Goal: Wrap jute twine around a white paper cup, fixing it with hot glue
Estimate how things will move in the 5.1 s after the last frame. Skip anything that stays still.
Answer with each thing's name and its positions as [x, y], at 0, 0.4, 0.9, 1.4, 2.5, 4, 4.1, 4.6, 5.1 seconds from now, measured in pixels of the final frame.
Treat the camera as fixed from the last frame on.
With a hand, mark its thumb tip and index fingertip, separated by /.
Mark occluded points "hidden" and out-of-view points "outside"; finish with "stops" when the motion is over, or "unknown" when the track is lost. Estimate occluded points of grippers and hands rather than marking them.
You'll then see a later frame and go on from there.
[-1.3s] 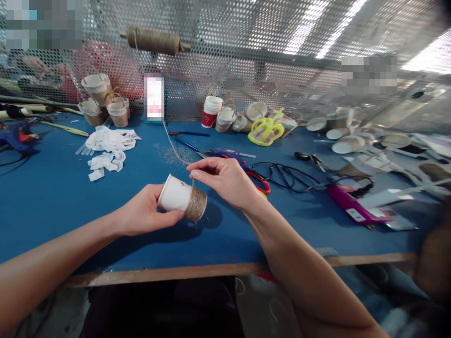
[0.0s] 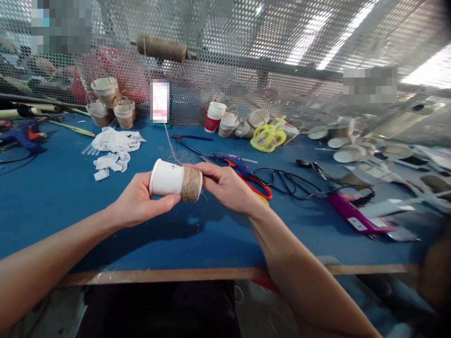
white paper cup partly wrapped in twine: [176, 181] [177, 181] [176, 183] [179, 185] [177, 185] [183, 200] [181, 198] [178, 193] [178, 189]
blue hot glue gun: [234, 162] [234, 162] [234, 162] [234, 162] [234, 162] [234, 162] [234, 162] [234, 161] [237, 142]
jute twine strand: [173, 154] [173, 152] [168, 147] [174, 144] [169, 149] [160, 153] stops
left hand: [180, 199]/[182, 190] [182, 200]/[183, 194] [178, 170]/[180, 179] [182, 181]/[185, 188] [182, 181]/[183, 183] [188, 203]/[187, 200] [187, 201]/[189, 196] [185, 197]/[187, 192] [184, 199]/[182, 197]
right hand: [197, 177]/[179, 169] [198, 176]/[182, 169] [197, 177]/[180, 167] [204, 176]/[181, 165] [200, 182]/[179, 172] [194, 173]/[179, 163] [208, 158]/[198, 152] [233, 164]/[235, 162] [227, 159]/[229, 159]

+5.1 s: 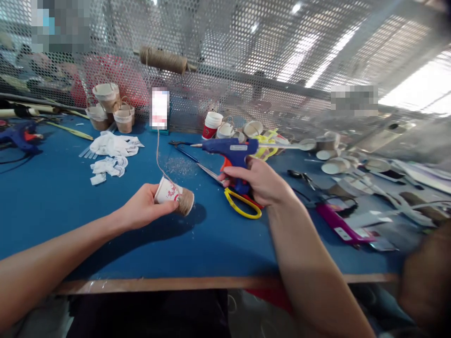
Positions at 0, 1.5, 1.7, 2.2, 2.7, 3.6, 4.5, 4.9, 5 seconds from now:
blue hot glue gun: [233, 153] [230, 192] [229, 192] [229, 193] [230, 193] [230, 195] [228, 196] stops
left hand: [180, 206]/[179, 204] [178, 200]/[183, 197] [178, 200]/[182, 197] [178, 201]/[182, 198] [179, 201]/[180, 201] [179, 199]/[184, 196] [177, 199]/[183, 196] [179, 202]/[187, 195] [180, 202]/[187, 196]
right hand: [223, 169]/[225, 169] [213, 203]/[217, 204] [213, 203]/[214, 204] [214, 203]/[214, 206] [214, 204]/[216, 203] [215, 207]/[218, 211] [215, 205]/[218, 211] [216, 208]/[217, 215] [216, 209]/[216, 216]

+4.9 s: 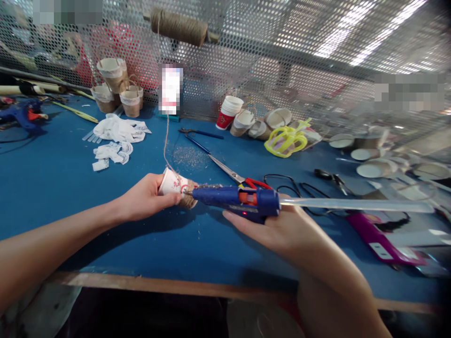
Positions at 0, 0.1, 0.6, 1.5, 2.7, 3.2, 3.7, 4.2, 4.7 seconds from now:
blue hot glue gun: [243, 200] [243, 200] [245, 200] [242, 200] [243, 201] [250, 194] [253, 193] [255, 192] [255, 196]
right hand: [228, 210]/[229, 217] [228, 211]/[228, 219] [229, 210]/[228, 216] [227, 208]/[233, 219] [228, 210]/[233, 220] [237, 208]/[230, 208] [232, 203]/[236, 208] [235, 204]/[237, 209] [234, 208]/[241, 214]

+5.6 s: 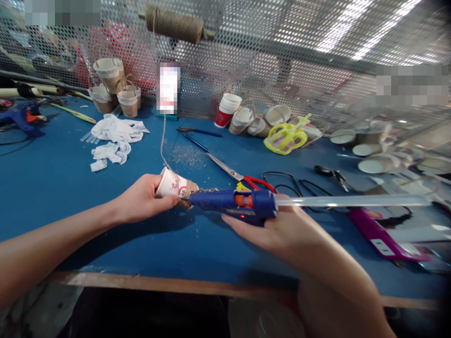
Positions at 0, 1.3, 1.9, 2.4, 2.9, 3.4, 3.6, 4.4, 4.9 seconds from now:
white paper cup partly wrapped in twine: [176, 189] [178, 190] [182, 195] [187, 206] [186, 212] [186, 214] [187, 212] [187, 212] [185, 203]
blue hot glue gun: [240, 203] [257, 153] [247, 163] [254, 170] stops
jute twine strand: [161, 146] [161, 146] [161, 146] [184, 142] [205, 142] [200, 148] [197, 150] [192, 148] [193, 144]
left hand: [181, 200]/[190, 193] [176, 204]/[174, 206] [181, 208]/[172, 209] [186, 218]/[185, 217] [189, 221]/[192, 212] [189, 229]/[185, 224] [187, 230]/[182, 226] [181, 228]/[180, 231] [189, 206]/[191, 202]
right hand: [229, 211]/[230, 221] [241, 166]/[251, 170] [242, 158]/[247, 164] [183, 171]/[184, 175] [203, 171]/[207, 178] [198, 176]/[203, 183] [197, 178]/[200, 185] [192, 183]/[197, 195] [193, 182]/[200, 191]

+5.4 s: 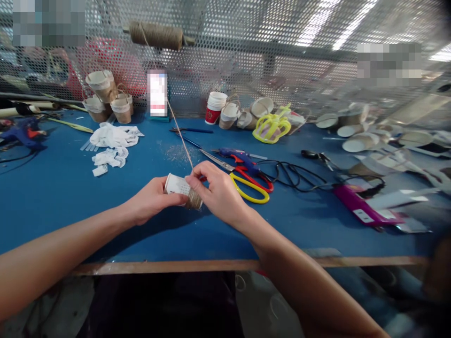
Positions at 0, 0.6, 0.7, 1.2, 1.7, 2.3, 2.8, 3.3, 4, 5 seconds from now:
white paper cup partly wrapped in twine: [183, 191] [181, 192] [181, 192] [179, 194] [178, 191] [187, 210] [176, 188] [175, 186] [174, 186] [178, 189]
blue hot glue gun: [241, 159] [241, 159] [241, 159] [241, 159] [241, 159] [242, 142] [228, 157] [226, 173] [227, 179] [235, 174]
jute twine strand: [183, 141] [180, 141] [179, 141] [176, 143] [173, 146] stops
left hand: [189, 199]/[188, 192] [189, 202]/[185, 196] [189, 200]/[184, 196] [186, 199]/[182, 198] [185, 199]/[188, 194] [189, 220]/[192, 221] [182, 194]/[183, 193] [182, 192]/[184, 188] [182, 193]/[186, 190] [180, 201]/[183, 200]
right hand: [189, 177]/[194, 184] [186, 179]/[189, 183] [185, 180]/[188, 183] [185, 180]/[188, 182] [251, 141]/[254, 155] [243, 153]/[246, 155] [221, 176]/[223, 181] [217, 189]/[229, 197] [219, 194]/[222, 197] [222, 190]/[229, 192]

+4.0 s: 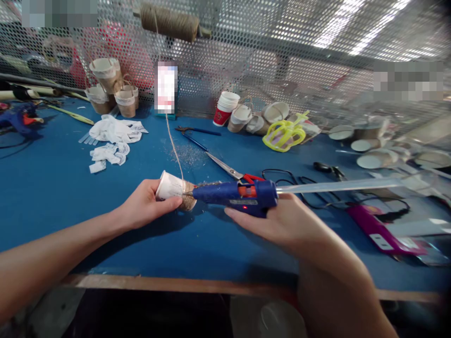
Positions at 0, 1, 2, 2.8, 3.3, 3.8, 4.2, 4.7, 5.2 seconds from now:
white paper cup partly wrapped in twine: [175, 192] [180, 196] [179, 196] [182, 200] [181, 198] [183, 199] [182, 200] [186, 207] [187, 211]
blue hot glue gun: [241, 194] [250, 187] [250, 193] [245, 185] [258, 144] [262, 151] [268, 164] stops
jute twine strand: [173, 146] [173, 146] [173, 146] [173, 146] [173, 146] [173, 146] [188, 120] [209, 127] [200, 137]
left hand: [184, 200]/[189, 197] [182, 210]/[184, 209] [183, 208]/[189, 201] [182, 212]/[186, 213] [183, 210]/[187, 206] [184, 211]/[188, 206] [184, 212]/[186, 205] [187, 220]/[191, 219] [187, 226]/[188, 231]
right hand: [226, 206]/[229, 209] [231, 202]/[237, 204] [232, 207]/[244, 212] [229, 201]/[246, 214] [251, 152]/[251, 160] [226, 149]/[227, 156] [190, 160]/[188, 159] [210, 168]/[210, 165] [199, 176]/[199, 175]

